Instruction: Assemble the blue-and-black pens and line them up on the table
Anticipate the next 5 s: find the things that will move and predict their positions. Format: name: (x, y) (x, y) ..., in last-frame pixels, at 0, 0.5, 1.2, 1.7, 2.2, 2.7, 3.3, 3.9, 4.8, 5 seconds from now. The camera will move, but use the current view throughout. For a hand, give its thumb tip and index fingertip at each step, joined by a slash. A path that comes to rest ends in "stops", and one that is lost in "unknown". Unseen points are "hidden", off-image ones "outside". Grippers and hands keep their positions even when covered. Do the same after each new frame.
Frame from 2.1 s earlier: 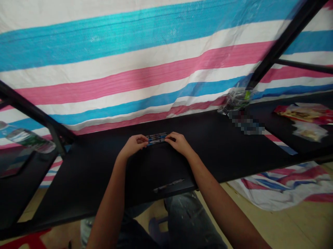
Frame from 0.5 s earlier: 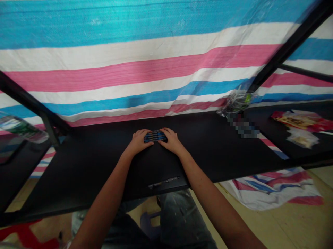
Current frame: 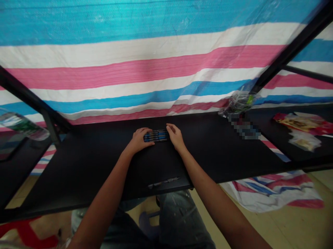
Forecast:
blue-and-black pen: (163, 183) (163, 183) (163, 183) (163, 183) (163, 177) (159, 139) (157, 136) (156, 135) (147, 129) (148, 130)
row of blue-and-black pens: (156, 136) (158, 135) (154, 137) (148, 138) stops
left hand: (154, 143)/(152, 131) (147, 127)/(151, 124) (141, 125)/(150, 126) (141, 127)/(147, 125) (137, 125)/(143, 125) (157, 140)/(157, 138) (153, 138)/(156, 137) (152, 137)/(156, 135) (146, 132)/(147, 130) (146, 132)/(148, 132)
right hand: (167, 126)/(165, 124) (171, 124)/(164, 124) (168, 125)/(162, 126) (167, 183)/(161, 173) (167, 184)/(165, 178) (159, 138)/(160, 140) (159, 137)/(160, 132) (163, 132)/(163, 135) (162, 142)/(160, 141) (161, 142)/(159, 141)

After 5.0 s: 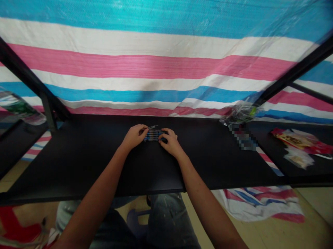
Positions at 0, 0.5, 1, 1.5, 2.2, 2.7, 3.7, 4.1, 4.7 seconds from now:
blue-and-black pen: (149, 128) (157, 134) (158, 132) stops
left hand: (148, 130)/(149, 130) (155, 138)/(157, 136) (152, 136)/(153, 135) (152, 136)/(155, 134) (154, 137)/(156, 135) (153, 135)/(154, 135) stops
right hand: (161, 141)/(159, 140) (166, 132)/(164, 136) (167, 132)/(167, 130) (172, 127)/(172, 127) (167, 130)/(170, 128) (167, 130)/(171, 129) (167, 130)/(167, 129) stops

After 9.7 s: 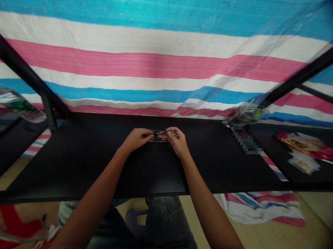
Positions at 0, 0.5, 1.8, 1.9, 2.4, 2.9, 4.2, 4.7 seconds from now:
left hand: (152, 136)/(154, 136) (155, 138)/(153, 139) (152, 133)/(152, 132) (151, 132)/(151, 133) (148, 130)/(150, 132) (147, 129)/(150, 130) (149, 133)/(151, 127) (149, 133)/(153, 129)
right hand: (168, 132)/(167, 130) (161, 135)/(158, 133) (162, 137)/(164, 135) (162, 137)/(164, 135) (164, 136)/(164, 135) (164, 136)/(164, 133) (168, 134)/(168, 132) (170, 134)/(170, 132)

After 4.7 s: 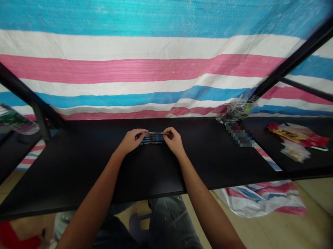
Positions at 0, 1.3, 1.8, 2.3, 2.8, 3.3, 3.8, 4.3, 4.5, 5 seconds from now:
blue-and-black pen: (155, 133) (154, 136) (153, 136) (153, 135) (153, 135) (151, 134) (143, 132) (137, 130) stops
left hand: (144, 135)/(148, 131) (149, 139)/(150, 137) (149, 137)/(149, 135) (148, 138)/(149, 136) (147, 137)/(148, 135) (145, 131)/(144, 127) (132, 126)/(136, 127) (122, 125)/(128, 126) (123, 125)/(128, 127) (124, 125)/(131, 126)
right hand: (164, 135)/(164, 133) (159, 137)/(158, 135) (158, 137)/(159, 133) (159, 136)/(160, 137) (159, 136)/(159, 140) (159, 135)/(159, 139) (154, 137)/(155, 137) (171, 126)/(167, 129) (173, 126)/(170, 126) (173, 126)/(166, 125)

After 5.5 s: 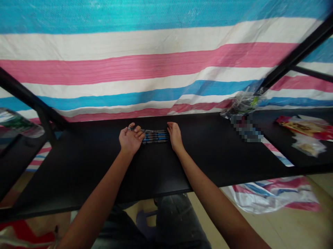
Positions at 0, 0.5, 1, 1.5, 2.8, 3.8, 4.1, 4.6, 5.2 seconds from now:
blue-and-black pen: (142, 130) (142, 131) (141, 131) (139, 132) (154, 144) (157, 144) (158, 145) (156, 152) (157, 155)
row of blue-and-black pens: (156, 137) (156, 137) (156, 137) (156, 137) (156, 137) (156, 137) (157, 137) (155, 145) (156, 147)
left hand: (129, 125)/(134, 125) (127, 125)/(134, 125) (127, 125)/(133, 126) (124, 126)/(130, 128) (142, 146)/(144, 145) (154, 141)/(151, 131) (148, 129)/(151, 126) (140, 136)/(147, 133) (141, 135)/(149, 136)
right hand: (175, 124)/(168, 123) (173, 125)/(167, 125) (173, 125)/(167, 126) (170, 126)/(166, 127) (165, 143)/(164, 143) (165, 125)/(161, 123) (167, 124)/(161, 123) (169, 130)/(160, 130) (168, 131)/(159, 133)

